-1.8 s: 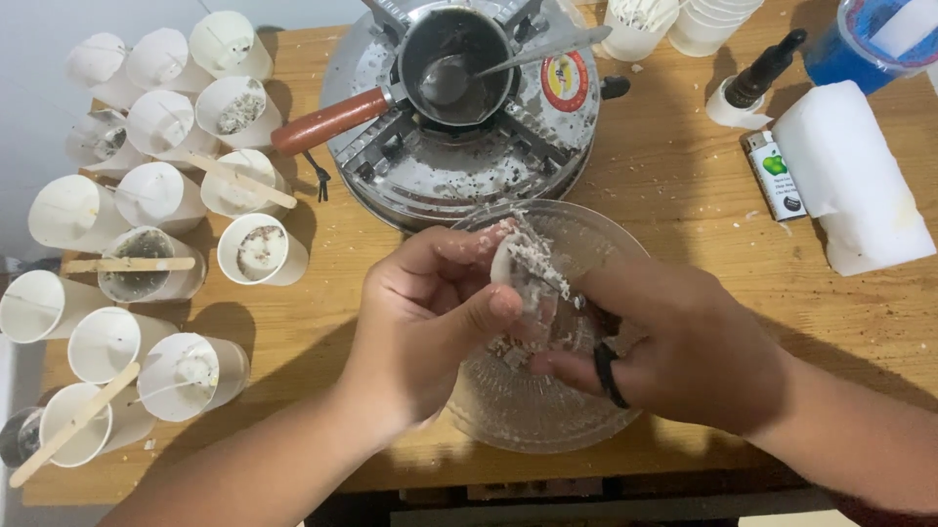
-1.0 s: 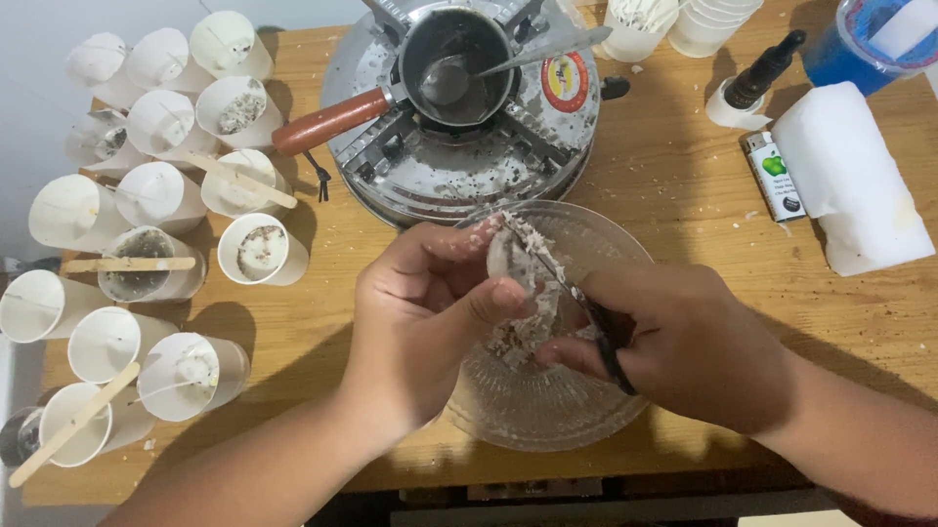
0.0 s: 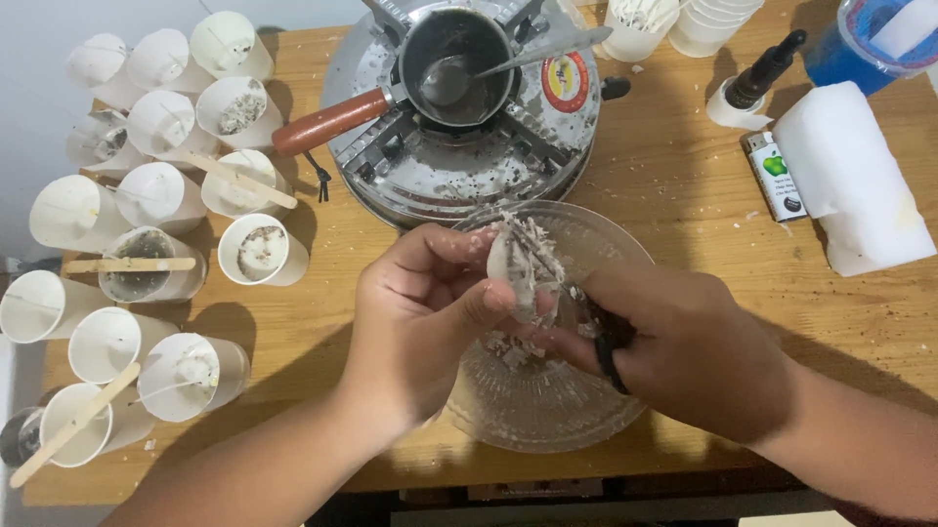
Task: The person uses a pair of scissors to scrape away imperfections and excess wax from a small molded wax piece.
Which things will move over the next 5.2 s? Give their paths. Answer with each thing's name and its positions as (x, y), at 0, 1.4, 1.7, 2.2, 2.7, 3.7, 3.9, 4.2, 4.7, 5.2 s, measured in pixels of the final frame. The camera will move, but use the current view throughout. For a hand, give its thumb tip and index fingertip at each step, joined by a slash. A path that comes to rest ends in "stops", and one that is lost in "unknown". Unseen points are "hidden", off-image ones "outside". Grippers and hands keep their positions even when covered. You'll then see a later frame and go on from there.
black-handled scissors: (576, 296) (585, 297) (586, 293) (582, 302) (581, 305) (587, 288) (589, 282) (587, 293) stops
left hand: (506, 295)/(480, 265) (524, 307)/(504, 258) (523, 311)/(511, 245) (521, 305)/(513, 252) (515, 303)/(518, 248) (512, 284)/(527, 240) (495, 259)/(526, 229) (503, 274)/(524, 235) (503, 271)/(525, 229) (492, 258)/(515, 231)
right hand: (537, 340)/(602, 334) (543, 377)/(572, 313) (545, 349)/(592, 311) (546, 367)/(567, 309) (541, 378)/(566, 311) (540, 349)/(562, 294) (553, 359)/(584, 316) (545, 350)/(599, 325) (545, 372)/(602, 326) (550, 356)/(594, 320)

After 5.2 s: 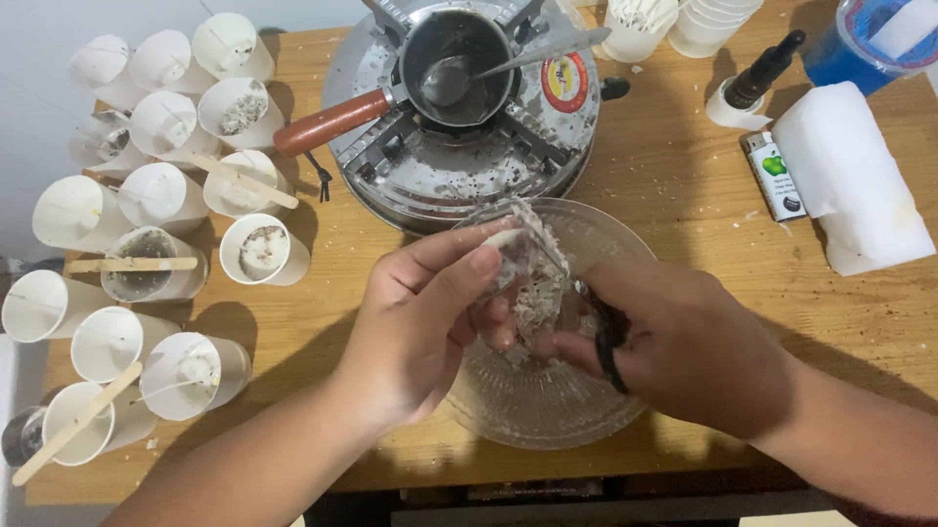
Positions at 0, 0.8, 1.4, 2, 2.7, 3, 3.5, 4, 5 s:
small molded wax piece: (506, 256) (504, 251) (504, 245) (495, 241) (494, 242) (502, 248) (496, 242) (493, 242) (487, 243)
left hand: (491, 258)/(514, 230) (482, 258)/(511, 222) (485, 252)/(511, 215) (455, 238)/(514, 226) (485, 255)/(518, 206) (496, 269)/(520, 212) (489, 254)/(514, 204) (482, 250)/(510, 204) (476, 254)/(499, 205)
right hand: (549, 355)/(592, 319) (552, 342)/(608, 323) (552, 341)/(610, 326) (549, 341)/(600, 323) (541, 345)/(567, 291) (537, 342)/(579, 312) (541, 365)/(571, 304) (542, 369)/(583, 326) (544, 357)/(577, 316)

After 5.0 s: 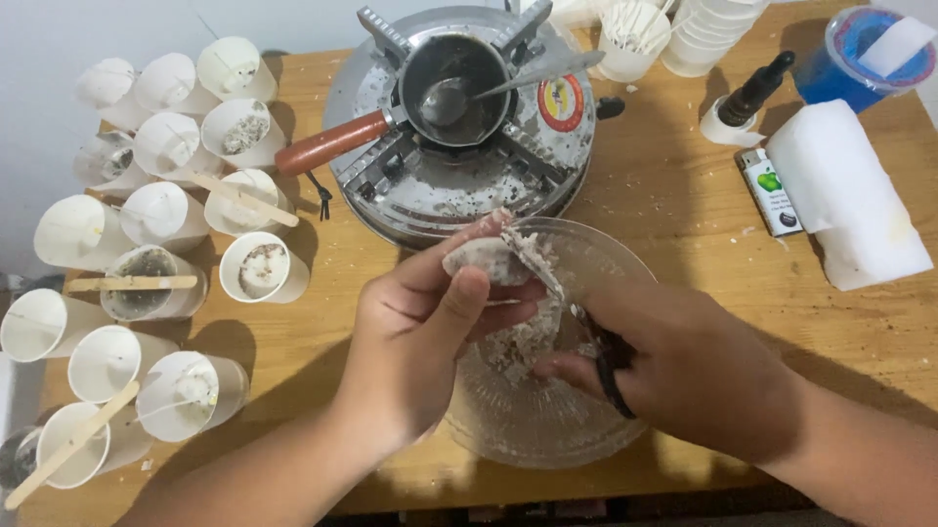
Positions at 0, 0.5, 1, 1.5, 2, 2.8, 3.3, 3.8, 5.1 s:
small molded wax piece: (488, 262) (491, 275) (492, 291) (500, 294) (493, 286) (497, 290) (503, 299) (509, 307) (492, 292)
black-handled scissors: (576, 312) (583, 315) (580, 317) (580, 323) (582, 325) (578, 338) (581, 331) (580, 331) (594, 316)
left hand: (477, 274)/(499, 224) (474, 285)/(508, 226) (472, 292)/(509, 239) (480, 296)/(517, 244) (475, 295)/(502, 223) (479, 298)/(512, 234) (484, 300)/(530, 254) (490, 307)/(535, 264) (460, 290)/(501, 220)
right hand: (545, 375)/(578, 334) (557, 375)/(607, 345) (552, 394)/(595, 350) (555, 401)/(618, 372) (561, 402)/(627, 372) (557, 422)/(587, 383) (557, 411)/(611, 388) (557, 417)/(592, 388) (558, 392)/(572, 363)

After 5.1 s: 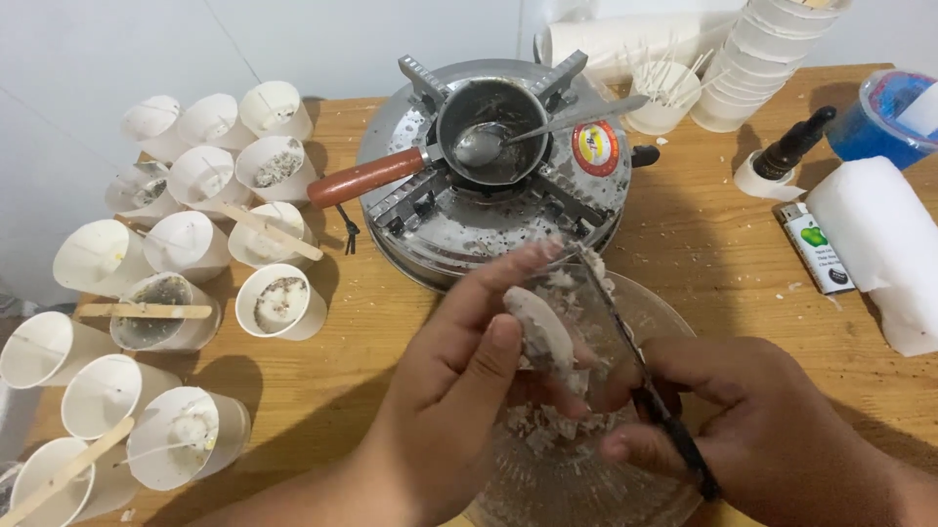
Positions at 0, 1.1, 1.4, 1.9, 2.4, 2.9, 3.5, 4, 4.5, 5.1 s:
small molded wax piece: (539, 329) (542, 319) (543, 321) (548, 322) (555, 329) (556, 330) (558, 332) (562, 347) (568, 352) (525, 318)
black-handled scissors: (640, 365) (625, 375) (624, 379) (625, 375) (628, 384) (626, 379) (625, 376) (627, 386) (627, 382) (637, 360)
left hand: (509, 324)/(548, 254) (525, 338)/(513, 293) (526, 338)/(508, 299) (528, 341)/(520, 314) (533, 348)/(525, 321) (536, 348)/(520, 320) (533, 345)/(523, 323) (541, 348)/(545, 317) (548, 355)/(550, 321) (497, 311)/(528, 248)
right hand: (603, 450)/(616, 418) (595, 452)/(660, 426) (596, 471)/(670, 439) (599, 464)/(657, 434) (602, 481)/(627, 433) (596, 470)/(681, 437) (601, 467)/(656, 439) (602, 483)/(645, 441) (595, 474)/(635, 434) (606, 457)/(613, 418)

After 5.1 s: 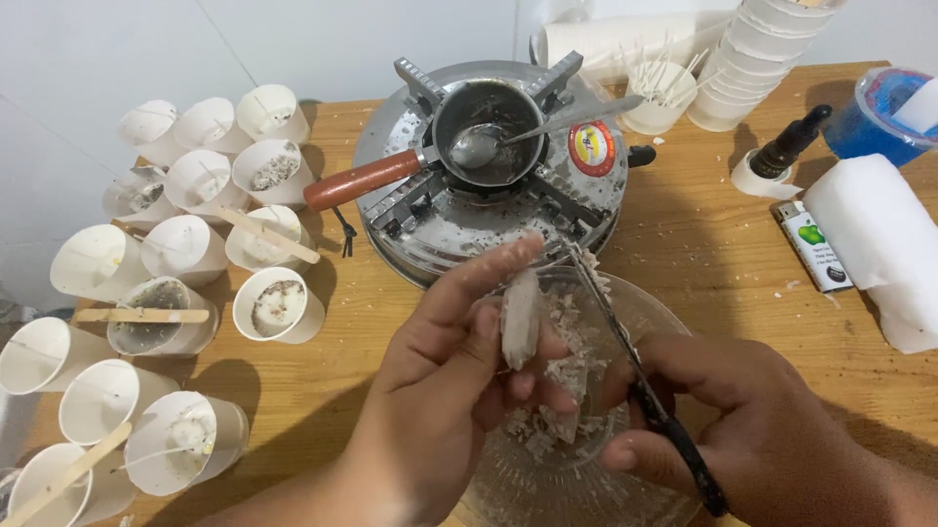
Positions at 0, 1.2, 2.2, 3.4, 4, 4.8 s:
black-handled scissors: (635, 360) (619, 382) (622, 387) (622, 376) (621, 382) (622, 384)
left hand: (493, 312)/(524, 249) (535, 348)/(520, 274) (524, 340)/(484, 316) (527, 348)/(461, 344) (533, 350)/(466, 342) (534, 350)/(496, 326)
right hand: (605, 458)/(611, 419) (597, 480)/(620, 429) (601, 487)/(653, 437) (600, 469)/(675, 433) (600, 486)/(625, 432) (599, 489)/(630, 434)

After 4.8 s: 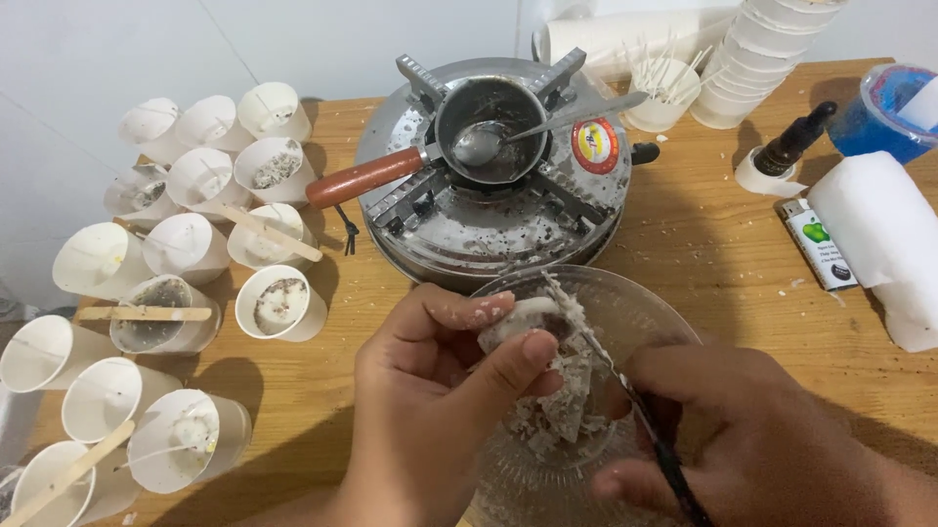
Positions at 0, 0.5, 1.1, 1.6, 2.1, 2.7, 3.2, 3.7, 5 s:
small molded wax piece: (523, 324) (521, 328) (521, 327) (520, 324) (522, 326) (529, 333) (529, 330) (528, 325) (549, 329)
left hand: (536, 348)/(498, 324) (544, 349)/(510, 321) (541, 347)/(516, 307) (539, 343)/(525, 293) (537, 348)/(517, 277) (544, 350)/(521, 276) (540, 343)/(484, 241) (523, 336)/(474, 227) (566, 383)/(546, 342)
right hand: (602, 488)/(632, 433) (598, 479)/(666, 439) (598, 474)/(670, 441) (609, 500)/(627, 443) (611, 498)/(641, 448) (620, 513)/(620, 449) (604, 498)/(640, 450) (613, 469)/(654, 446) (584, 476)/(651, 429)

